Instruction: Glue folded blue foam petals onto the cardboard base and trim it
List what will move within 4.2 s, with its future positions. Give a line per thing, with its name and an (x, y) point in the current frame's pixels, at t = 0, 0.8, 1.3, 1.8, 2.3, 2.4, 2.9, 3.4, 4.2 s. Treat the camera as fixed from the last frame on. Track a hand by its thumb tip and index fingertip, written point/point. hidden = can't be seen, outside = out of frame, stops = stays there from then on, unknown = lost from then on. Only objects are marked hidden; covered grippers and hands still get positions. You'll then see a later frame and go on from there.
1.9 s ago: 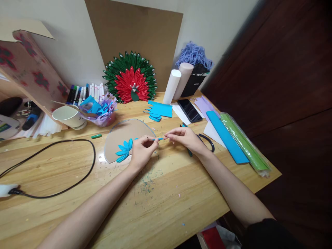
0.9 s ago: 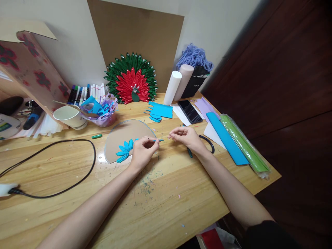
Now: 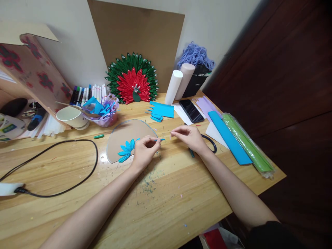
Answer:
right hand: (173, 134)/(170, 132) (167, 138)/(166, 136) (166, 138)/(166, 138) (167, 140)/(164, 139) (167, 142)/(164, 142) (167, 141)/(165, 142) (166, 144)/(165, 143) (168, 143)/(168, 142) (165, 141)/(165, 141)

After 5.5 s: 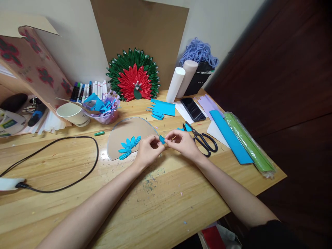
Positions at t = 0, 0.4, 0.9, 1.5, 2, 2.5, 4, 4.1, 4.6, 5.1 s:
left hand: (162, 144)/(163, 145) (166, 141)/(163, 145) (166, 140)/(164, 145) (165, 141)/(167, 137) (165, 139)/(165, 137) (163, 139)/(165, 137) (161, 136)/(161, 135) stops

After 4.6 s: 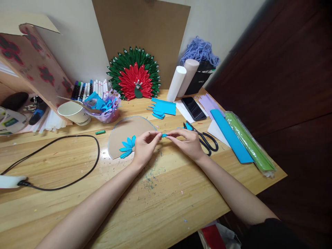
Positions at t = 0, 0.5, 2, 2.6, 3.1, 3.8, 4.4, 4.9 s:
folded blue foam petal: (164, 136) (164, 135) (113, 169) outside outside outside outside outside
white hot glue gun: (10, 182) (10, 182) (10, 182) (10, 182) (4, 178) (18, 203) (16, 202) (9, 205)
left hand: (162, 135)/(161, 134) (161, 134)/(161, 136) (115, 174)/(121, 163) outside outside outside outside outside
right hand: (169, 137)/(167, 136) (169, 136)/(168, 136) (128, 164)/(131, 166) (29, 183)/(42, 173) outside (6, 226)/(18, 226) (8, 223)/(23, 221) (7, 223)/(22, 220)

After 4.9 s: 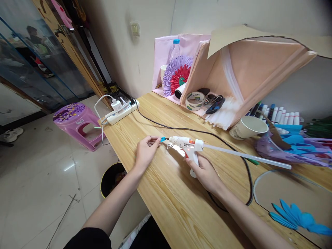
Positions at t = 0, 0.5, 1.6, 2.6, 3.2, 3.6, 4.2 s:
folded blue foam petal: (163, 139) (162, 137) outside outside outside outside outside
white hot glue gun: (190, 148) (192, 130) (193, 125) stops
left hand: (162, 138)/(160, 139) (161, 136)/(159, 137) outside/(330, 243) outside/(323, 246) outside/(322, 246) outside/(323, 247) outside/(323, 248)
right hand: (186, 157)/(184, 160) (187, 139)/(184, 139) outside outside outside outside outside

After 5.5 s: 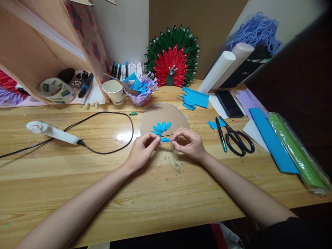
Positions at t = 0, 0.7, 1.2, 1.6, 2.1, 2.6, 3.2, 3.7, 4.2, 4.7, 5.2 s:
folded blue foam petal: (165, 140) (169, 151) (173, 144) (177, 124) (170, 129) (170, 128) (170, 128) (167, 127) stops
left hand: (160, 139)/(160, 144) (165, 144)/(164, 149) (161, 141)/(166, 147) (155, 138)/(160, 142) (157, 142)/(162, 144) stops
right hand: (172, 142)/(173, 142) (173, 144)/(171, 141) (174, 145)/(172, 144) (179, 125)/(177, 125) (171, 126)/(173, 126) (170, 126)/(172, 126) (173, 126)/(173, 126) (171, 128)/(170, 129) stops

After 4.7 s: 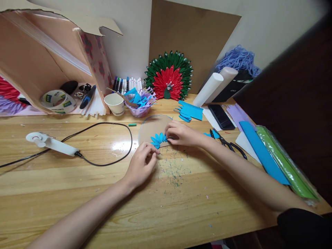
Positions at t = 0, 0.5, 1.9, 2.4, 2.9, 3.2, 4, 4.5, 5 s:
left hand: (156, 154)/(160, 156) (156, 154)/(160, 156) (155, 154)/(160, 156) (155, 154)/(160, 156) (155, 154)/(160, 156) (155, 154)/(160, 156) (150, 152)/(145, 135) stops

